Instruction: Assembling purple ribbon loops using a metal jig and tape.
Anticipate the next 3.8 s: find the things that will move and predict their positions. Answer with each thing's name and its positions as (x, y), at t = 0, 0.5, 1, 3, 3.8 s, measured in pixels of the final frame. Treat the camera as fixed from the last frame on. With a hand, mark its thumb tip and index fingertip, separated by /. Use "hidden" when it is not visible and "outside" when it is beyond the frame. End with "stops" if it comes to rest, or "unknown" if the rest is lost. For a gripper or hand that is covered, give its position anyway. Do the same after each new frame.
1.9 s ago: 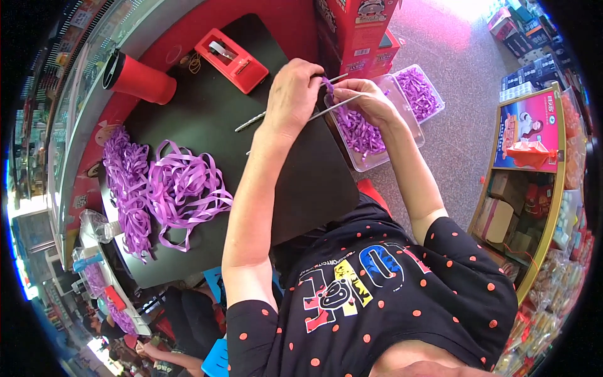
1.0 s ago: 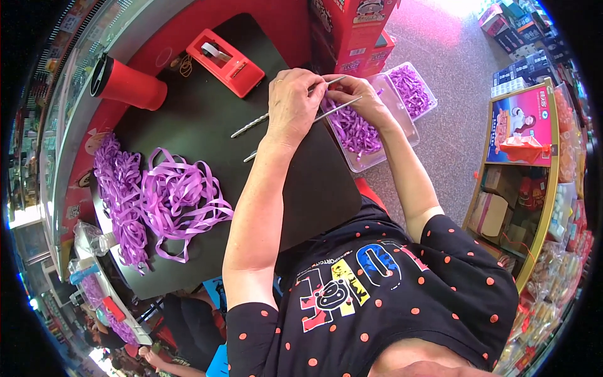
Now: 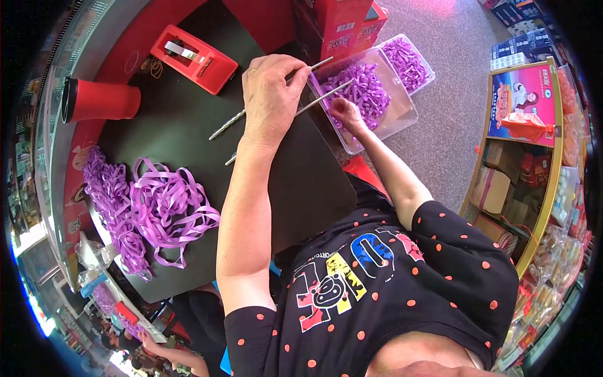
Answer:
purple ribbon loop: (318, 92) (323, 112) (340, 136) (292, 51) (327, 103)
left hand: (308, 70)/(301, 65) (303, 71)/(299, 68) (300, 68)/(294, 63) (298, 79)/(296, 70) (297, 79)/(302, 66)
right hand: (330, 111)/(333, 107) (342, 154)/(340, 149) (377, 203)/(374, 197) outside/(253, 1) (361, 146)/(351, 141)

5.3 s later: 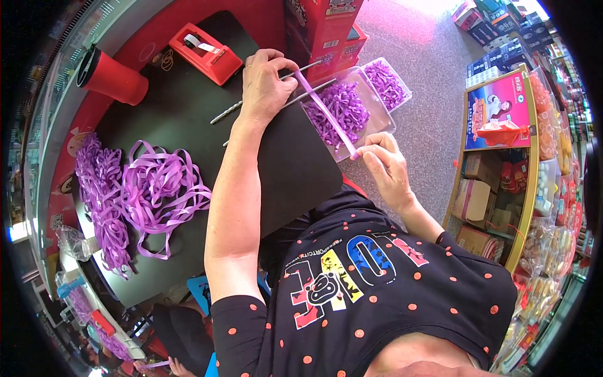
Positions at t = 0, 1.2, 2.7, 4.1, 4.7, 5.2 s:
purple ribbon loop: (320, 106) (299, 76) (304, 83) stops
left hand: (290, 79)/(294, 69) (273, 68)/(269, 57) (291, 90)/(324, 84) (288, 94)/(331, 90) (288, 94)/(317, 90) (296, 91)/(322, 89)
right hand: (364, 157)/(358, 158) (287, 45)/(281, 58) (328, 73)/(312, 98) (391, 102)/(378, 119) (256, 26)/(246, 30) (214, 34)/(222, 42)

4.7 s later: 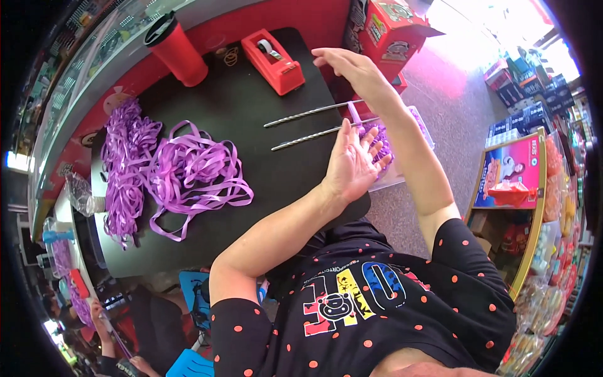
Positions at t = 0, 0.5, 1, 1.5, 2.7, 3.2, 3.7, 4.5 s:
piece of clear tape: hidden (282, 53) (279, 52) (279, 52) (297, 66) (314, 84) (370, 133) (375, 134)
left hand: (342, 119)/(362, 123) (349, 119)/(366, 123) (350, 117)/(367, 122) (351, 117)/(367, 121) (350, 116)/(372, 115) (352, 118)/(374, 117) (370, 128)/(373, 122) (377, 135)/(374, 121)
right hand: (332, 52)/(319, 53) (287, 46)/(290, 55) (282, 50)/(288, 56) (279, 54)/(287, 56) (298, 67)/(301, 72) (312, 76)/(316, 80) (381, 135)/(377, 131) (385, 139)/(384, 131)

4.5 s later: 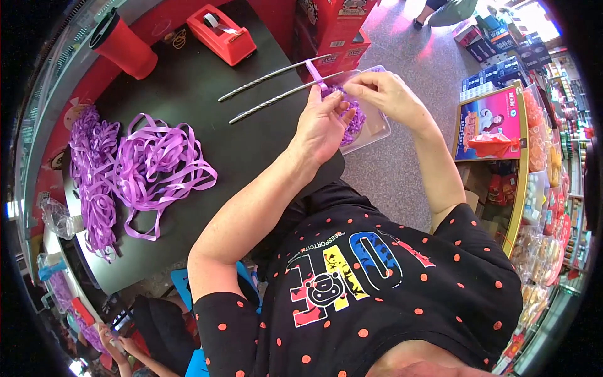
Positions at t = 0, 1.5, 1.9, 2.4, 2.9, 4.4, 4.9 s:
piece of clear tape: (339, 90) (316, 71) (318, 74) stops
left hand: (340, 91)/(336, 78) (343, 92)/(328, 79) (341, 89)/(328, 77) (340, 91)/(332, 78) (339, 94)/(327, 84) (347, 107)/(328, 81) (345, 108)/(328, 83)
right hand: (350, 94)/(349, 87) (318, 69)/(323, 69) (315, 73)/(324, 68) (328, 67)/(319, 74) (316, 78)/(299, 82) (327, 70)/(326, 75) (310, 81)/(303, 83)

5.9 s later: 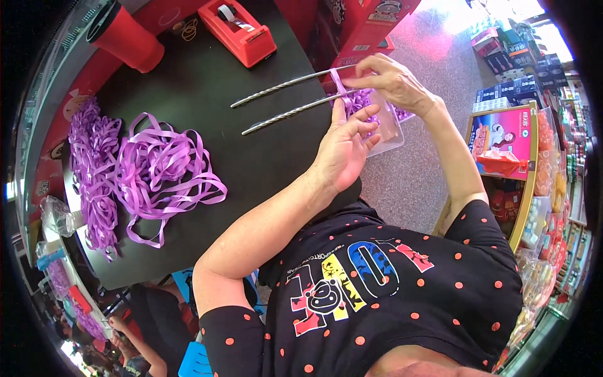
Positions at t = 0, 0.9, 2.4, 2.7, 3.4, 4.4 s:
purple ribbon loop: hidden hidden (42, 271) hidden hidden (324, 76)
left hand: (369, 127)/(351, 91) (271, 208)/(259, 173) unknown
right hand: (372, 88)/(347, 82) (369, 63)/(370, 70) (386, 147)/(380, 143) (385, 145)/(380, 139) (155, 226)/(155, 191) (373, 23)/(316, 10)

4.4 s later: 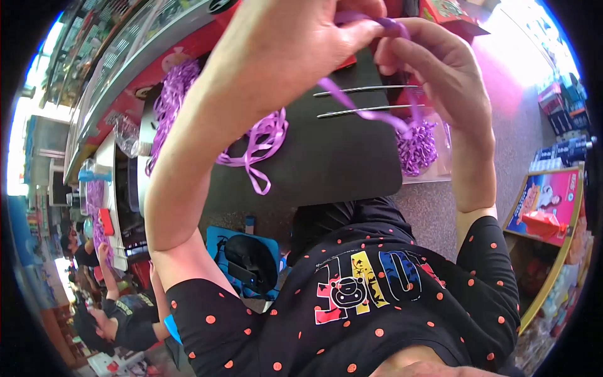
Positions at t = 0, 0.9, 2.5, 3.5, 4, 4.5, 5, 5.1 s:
purple ribbon loop: (377, 66) (446, 91) (393, 103) (387, 128) (391, 123) (384, 130) (390, 131) (389, 133)
left hand: (388, 22)/(383, 17) (444, 79)/(441, 79) (394, 91)/(392, 89) unknown
right hand: (404, 42)/(378, 33) (454, 96)/(448, 98) (397, 99)/(393, 93) (396, 136)/(394, 134) (395, 140)/(393, 138) (389, 157)/(387, 154) (386, 177)/(384, 172) (386, 184)/(383, 178)

